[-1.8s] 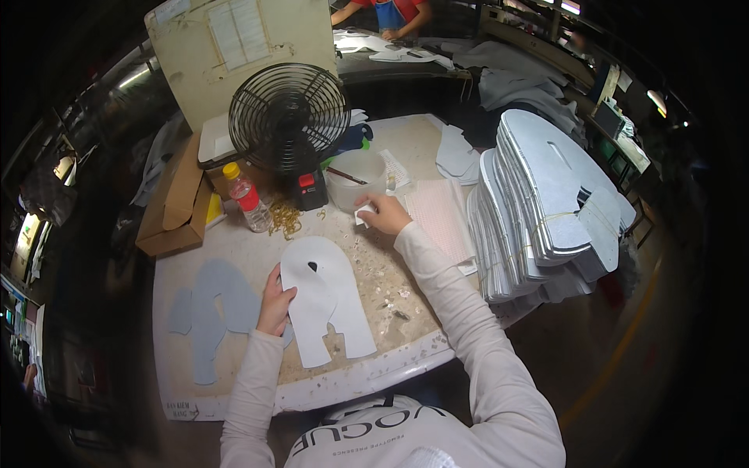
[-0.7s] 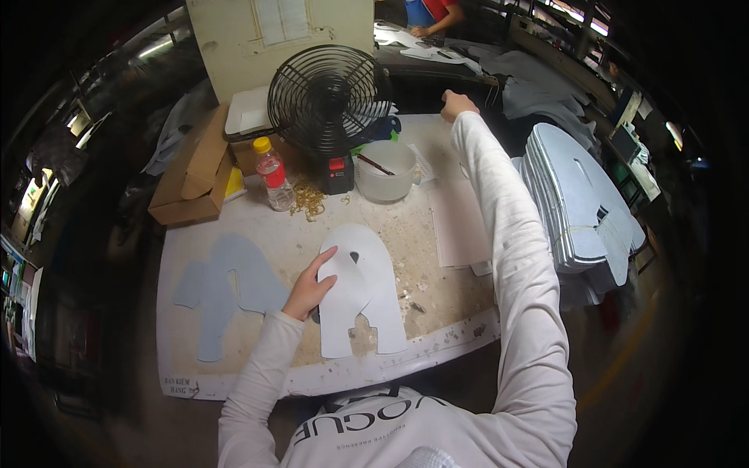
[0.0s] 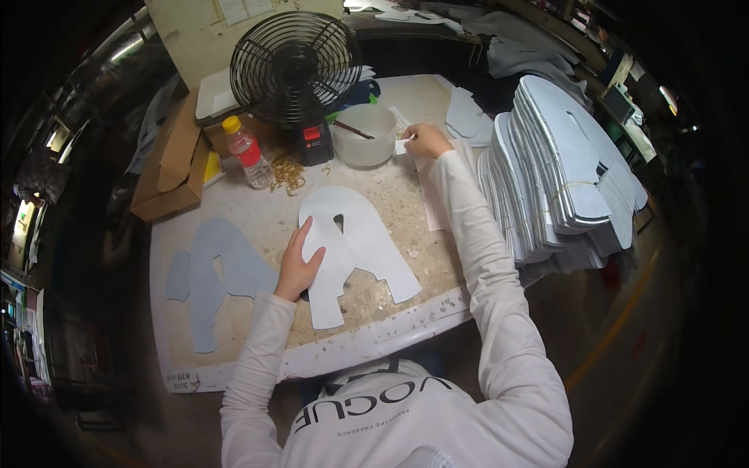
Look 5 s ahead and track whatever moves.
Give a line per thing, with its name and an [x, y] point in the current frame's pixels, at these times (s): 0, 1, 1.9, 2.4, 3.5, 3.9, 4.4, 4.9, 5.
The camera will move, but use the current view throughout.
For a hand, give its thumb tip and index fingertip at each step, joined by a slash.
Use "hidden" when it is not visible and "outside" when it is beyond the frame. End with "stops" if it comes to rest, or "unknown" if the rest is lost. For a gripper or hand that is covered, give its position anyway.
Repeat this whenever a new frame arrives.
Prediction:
white U-shaped shoe upper piece: hidden hidden hidden hidden [405, 89] [405, 89] [400, 96] [407, 155] [382, 211]
perforated shoe tongue piece: hidden hidden hidden hidden hidden hidden hidden [439, 81] [441, 116]
small white paper tag: [403, 146] [394, 185] [374, 188] [297, 234] [292, 242] [293, 243] [279, 239] [249, 229] [246, 229]
left hand: [322, 251]/[311, 218] [311, 251]/[313, 235] [326, 247]/[321, 221] [290, 230]/[302, 221] [286, 235]/[304, 231] [288, 237]/[305, 233] [272, 233]/[288, 227] [243, 225]/[254, 216] [240, 225]/[250, 215]
right hand: [407, 144]/[404, 139] [394, 180]/[391, 177] [374, 191]/[364, 169] [377, 170]/[369, 154] [432, 129]/[433, 127] [449, 116]/[438, 127] [424, 97]/[437, 99] [459, 36]/[453, 12] [452, 64]/[442, 35]

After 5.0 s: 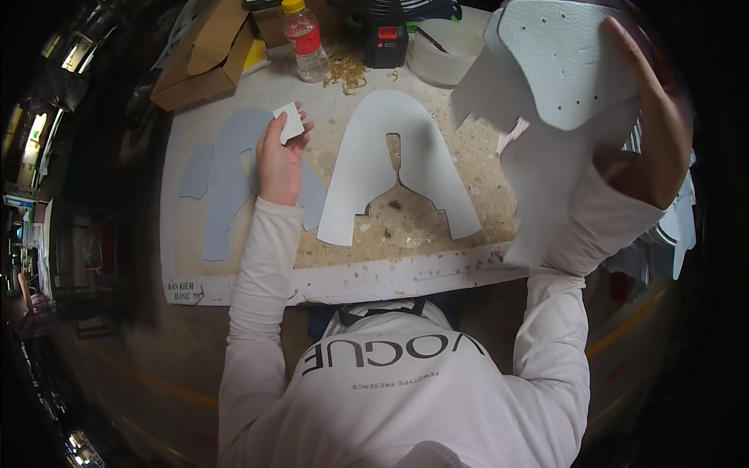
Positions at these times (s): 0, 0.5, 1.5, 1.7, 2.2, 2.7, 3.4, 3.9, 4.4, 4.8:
white U-shaped shoe upper piece: [550, 135] [420, 165] [411, 176] stops
perforated shoe tongue piece: [564, 61] [406, 118] stops
small white paper tag: [288, 122] [332, 135] [490, 187] [702, 243] [683, 220] [684, 224] [691, 224] [684, 220] [685, 232] [685, 232]
small white paper tag: hidden hidden [366, 170] [361, 162] [360, 166] [362, 166] [361, 167] [361, 167] [404, 188] [589, 197]
left hand: [282, 116]/[295, 108] [329, 126]/[344, 119] [366, 158]/[370, 160] [361, 154]/[366, 162] [360, 155]/[364, 161] [361, 155]/[364, 162] [362, 156]/[365, 161] [361, 156]/[364, 160] [401, 197]/[404, 193] [413, 215]/[415, 223]
right hand: [603, 21]/outside [433, 93]/[429, 82] [524, 187]/[522, 174] unknown

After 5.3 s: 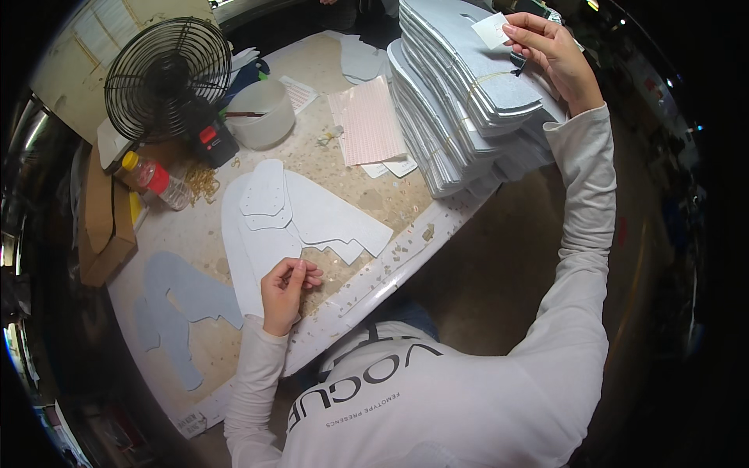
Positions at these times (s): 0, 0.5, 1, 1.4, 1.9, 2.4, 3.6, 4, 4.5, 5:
perforated shoe tongue piece: [263, 190] [263, 190] [263, 190] [263, 190] [263, 190] [263, 190] [280, 165] [251, 216] [159, 249] [151, 318]
perforated shoe tongue piece: [268, 220] [268, 220] [268, 220] [268, 220] [268, 220] [265, 221] [200, 263] [238, 239] [171, 266] [160, 327]
small white paper tag: [491, 30] [496, 66] [504, 67] [516, 77] [516, 76] [500, 83] stops
left hand: [300, 262]/[312, 268] [302, 263]/[312, 269] [312, 266]/[321, 270] [317, 265]/[328, 271] [321, 270]/[330, 273] [227, 215]/[239, 209] [188, 247]/[200, 233] [217, 230]/[226, 216] [160, 257]/[147, 249] [134, 314]/[123, 314]
right hand: [509, 31]/[500, 30] [502, 62]/[500, 62] [509, 61]/[507, 56] [518, 64]/[519, 61] [516, 58]/[513, 55] [291, 225]/[279, 215] [284, 170]/[270, 147] [276, 214]/[260, 190] [278, 214]/[263, 204] [285, 191]/[272, 177]

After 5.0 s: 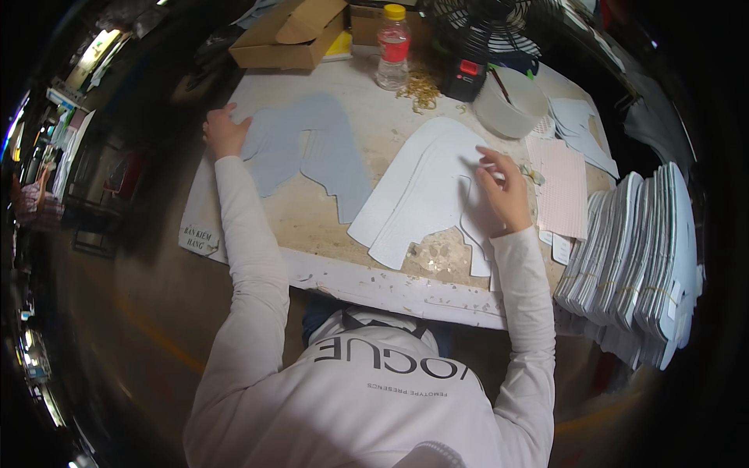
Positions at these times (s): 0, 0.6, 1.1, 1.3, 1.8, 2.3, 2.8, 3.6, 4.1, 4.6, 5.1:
white U-shaped shoe upper piece: [392, 187] [392, 187] [392, 187] [476, 241] [547, 183] [439, 233] [458, 238] [462, 229] [453, 230] [440, 233] [446, 235]
white U-shaped shoe upper piece: [447, 197] [438, 241] [426, 250] [412, 246] [413, 224] [377, 213] [383, 245] stops
left hand: [249, 114]/[239, 105] [393, 206]/[398, 171] [423, 197]/[420, 189] [412, 196]/[409, 191] [417, 153]/[427, 151] [411, 150]/[426, 148] [439, 163]/[443, 176] [424, 158]/[440, 182] [431, 155]/[429, 174] [445, 143]/[426, 156] [445, 145]/[424, 153]
right hand: [480, 171]/[481, 152] [468, 218]/[479, 212] [444, 154]/[444, 139] [435, 164]/[437, 147] [570, 172]/[581, 137] [472, 185]/[465, 176] [462, 166]/[452, 168] [476, 170]/[440, 192] [451, 173]/[441, 186] [429, 177]/[431, 180] [445, 257]/[437, 243]

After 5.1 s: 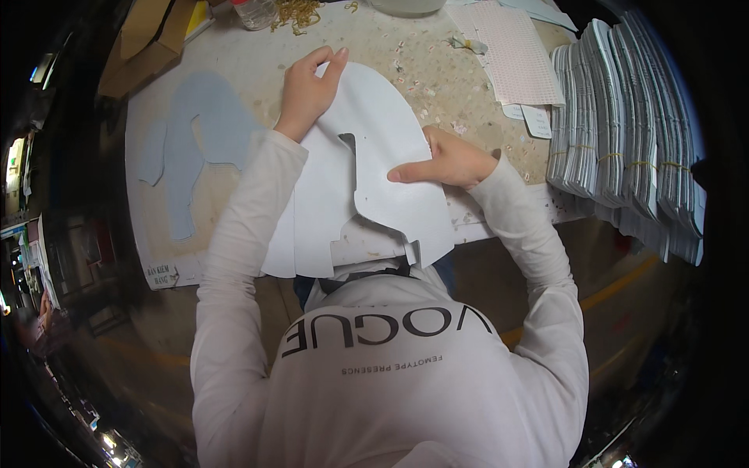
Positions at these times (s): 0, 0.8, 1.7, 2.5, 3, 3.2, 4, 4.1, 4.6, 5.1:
white U-shaped shoe upper piece: [365, 164] [368, 172] [368, 164] [366, 173] [369, 167] [368, 171] [381, 181] stops
white U-shaped shoe upper piece: [284, 234] [284, 234] [284, 234] [284, 234] [284, 234] [284, 234] [47, 230] [93, 388] [390, 162] [400, 157]
left hand: [345, 54]/[327, 73] [352, 54]/[344, 66] [356, 105]/[353, 91] [340, 247]/[350, 236] [319, 299]/[332, 293] [266, 147]/[271, 137] [81, 71]/[105, 49] [56, 122]/[88, 67] [348, 95]/[350, 85] [337, 117]/[345, 96]
right hand: [392, 180]/[381, 164] [493, 285]/[478, 294] [341, 56]/[350, 65] [341, 55]/[352, 61] [340, 53]/[350, 60] [354, 52]/[356, 53] [426, 80]/[416, 63] [426, 75]/[413, 64] [423, 97]/[413, 88] [446, 100]/[436, 91]

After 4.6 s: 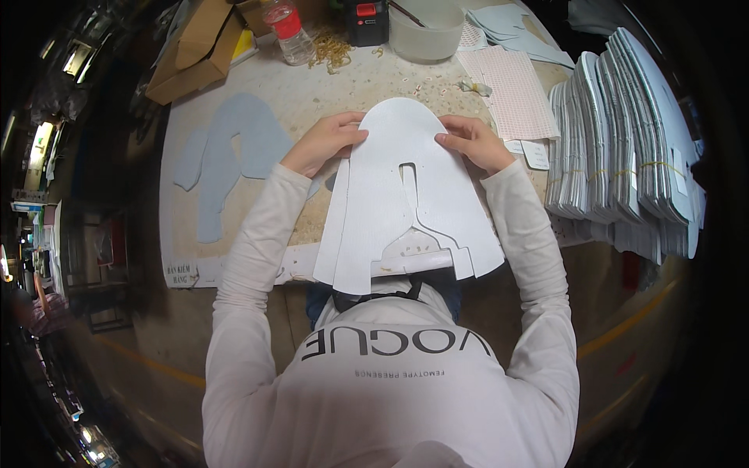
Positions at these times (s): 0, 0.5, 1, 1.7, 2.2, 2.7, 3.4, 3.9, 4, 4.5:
white U-shaped shoe upper piece: [336, 216] [336, 216] [361, 191] [359, 199] [355, 194] [355, 191] [413, 161] [419, 168] [419, 168] [381, 167]
white U-shaped shoe upper piece: [405, 187] [414, 185] [445, 178] [445, 180] [442, 182] [430, 186] [372, 186] [347, 166] stops
left hand: [372, 130]/[374, 122] [361, 148]/[369, 132] [361, 171]/[367, 137] [356, 173]/[360, 139] [344, 173]/[355, 137] [343, 203]/[341, 168] [329, 156]/[338, 143] [320, 179]/[320, 163] stops
right hand: [435, 134]/[428, 127] [455, 137]/[447, 130] [481, 134]/[474, 123] [481, 134]/[474, 124] [478, 133]/[467, 123] [479, 146]/[473, 128] [460, 166]/[430, 132] [481, 165]/[478, 134] [481, 167]/[472, 141] [451, 160]/[432, 140]

